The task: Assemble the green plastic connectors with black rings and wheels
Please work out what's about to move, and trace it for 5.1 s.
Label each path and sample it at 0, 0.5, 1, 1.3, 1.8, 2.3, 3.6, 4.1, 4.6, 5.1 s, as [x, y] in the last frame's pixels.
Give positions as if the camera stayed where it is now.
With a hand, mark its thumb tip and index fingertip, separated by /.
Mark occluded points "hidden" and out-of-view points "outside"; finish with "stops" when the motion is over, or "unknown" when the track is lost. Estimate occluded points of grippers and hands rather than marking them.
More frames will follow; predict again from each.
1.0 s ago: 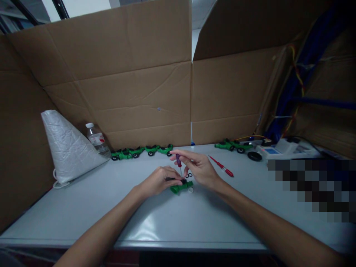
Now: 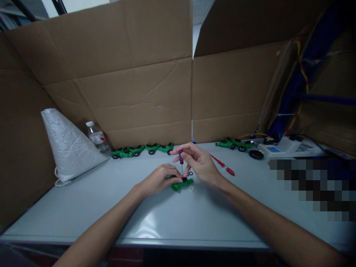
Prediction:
purple-handled screwdriver: hidden [192, 155] hidden [188, 157] [201, 149] [200, 151] [197, 151] hidden [198, 151] [206, 150]
left hand: [184, 182]/[183, 184] [184, 182]/[182, 183] [183, 182]/[184, 183] [182, 178]/[182, 178] [182, 179]/[183, 182] [183, 179]/[178, 180] [181, 180]/[175, 181] [181, 179]/[182, 186] [183, 182]/[184, 180] [182, 181]/[183, 182]
right hand: [182, 154]/[176, 152] [177, 156]/[181, 152] [181, 152]/[177, 152] [177, 158]/[174, 156] [179, 152]/[174, 157] [178, 156]/[176, 159] [175, 158]/[175, 162] [185, 150]/[175, 154] [179, 155]/[178, 159] [182, 153]/[174, 149]

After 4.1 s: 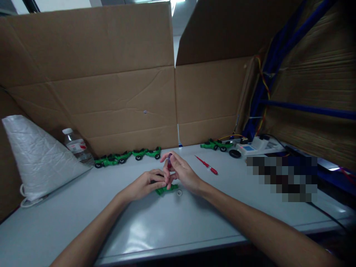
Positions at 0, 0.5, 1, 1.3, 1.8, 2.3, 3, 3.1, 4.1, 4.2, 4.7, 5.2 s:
green plastic connector body: [166, 190] [167, 191] [167, 190] [166, 192] [165, 190] [161, 185] [154, 170] [151, 169] [155, 166] stops
purple-handled screwdriver: hidden [169, 160] [172, 161] [166, 165] [162, 167] [174, 163] [184, 154] [184, 153] [191, 174] stops
left hand: [168, 185]/[169, 192] [170, 188]/[172, 186] [170, 187]/[171, 188] [169, 188]/[172, 188] [169, 187]/[170, 186] [164, 180]/[166, 179] [153, 162]/[155, 163] [150, 160]/[154, 161] [151, 161]/[152, 157] [149, 160]/[151, 157] [149, 159]/[152, 157] [152, 161]/[152, 156]
right hand: [170, 156]/[161, 160] [165, 160]/[165, 165] [167, 159]/[160, 155] [164, 164]/[158, 162] [163, 167]/[160, 165] [167, 164]/[171, 164] [181, 154]/[179, 155] [182, 155]/[180, 156] [190, 161]/[189, 161] [190, 161]/[189, 161] [190, 154]/[190, 156] [187, 165]/[186, 164]

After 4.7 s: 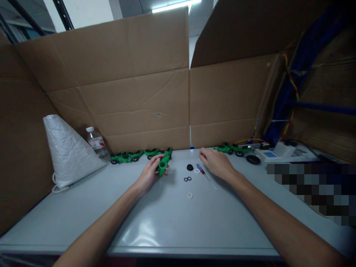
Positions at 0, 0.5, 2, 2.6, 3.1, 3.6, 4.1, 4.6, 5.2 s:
small white ring: [197, 171] [197, 171] [192, 160] [191, 161] [191, 161] [190, 162] stops
left hand: [161, 158]/[164, 157] [164, 160]/[164, 156] [166, 161]/[163, 153] [165, 160]/[164, 153] [167, 162]/[164, 154] stops
right hand: [202, 156]/[203, 158] [199, 167]/[198, 166] [191, 162]/[194, 167] [192, 163]/[187, 161] [190, 164]/[188, 166] [189, 165]/[190, 169] [188, 164]/[187, 168] [188, 166]/[182, 163] [186, 169]/[187, 167]

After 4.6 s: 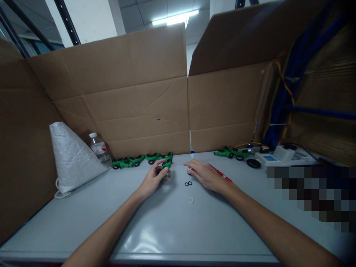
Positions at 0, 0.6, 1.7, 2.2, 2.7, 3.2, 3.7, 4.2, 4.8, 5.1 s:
small white ring: [189, 169] [189, 169] [193, 166] [192, 170] [193, 170] [194, 170] [192, 169] [187, 180] stops
right hand: [189, 171]/[183, 168] [187, 174]/[188, 171] [190, 168]/[191, 168] [191, 170]/[193, 170] [193, 173]/[194, 173] [196, 171]/[196, 173] [195, 169]/[192, 173] [191, 171]/[189, 174] [190, 179]/[186, 180] [189, 179]/[189, 179]

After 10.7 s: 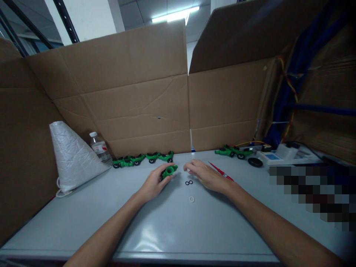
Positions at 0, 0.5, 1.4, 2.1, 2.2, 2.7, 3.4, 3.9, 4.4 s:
small white ring: [189, 172] [189, 172] [194, 174] [193, 174] [193, 173] [192, 173] [192, 173] [184, 170] [179, 171]
right hand: [196, 173]/[187, 174] [195, 174]/[190, 175] [195, 176]/[194, 176] [194, 175]/[192, 175] [194, 176]/[193, 175] [192, 176]/[192, 176] [192, 175]/[194, 175] [184, 169]/[185, 172] [181, 172]/[179, 172]

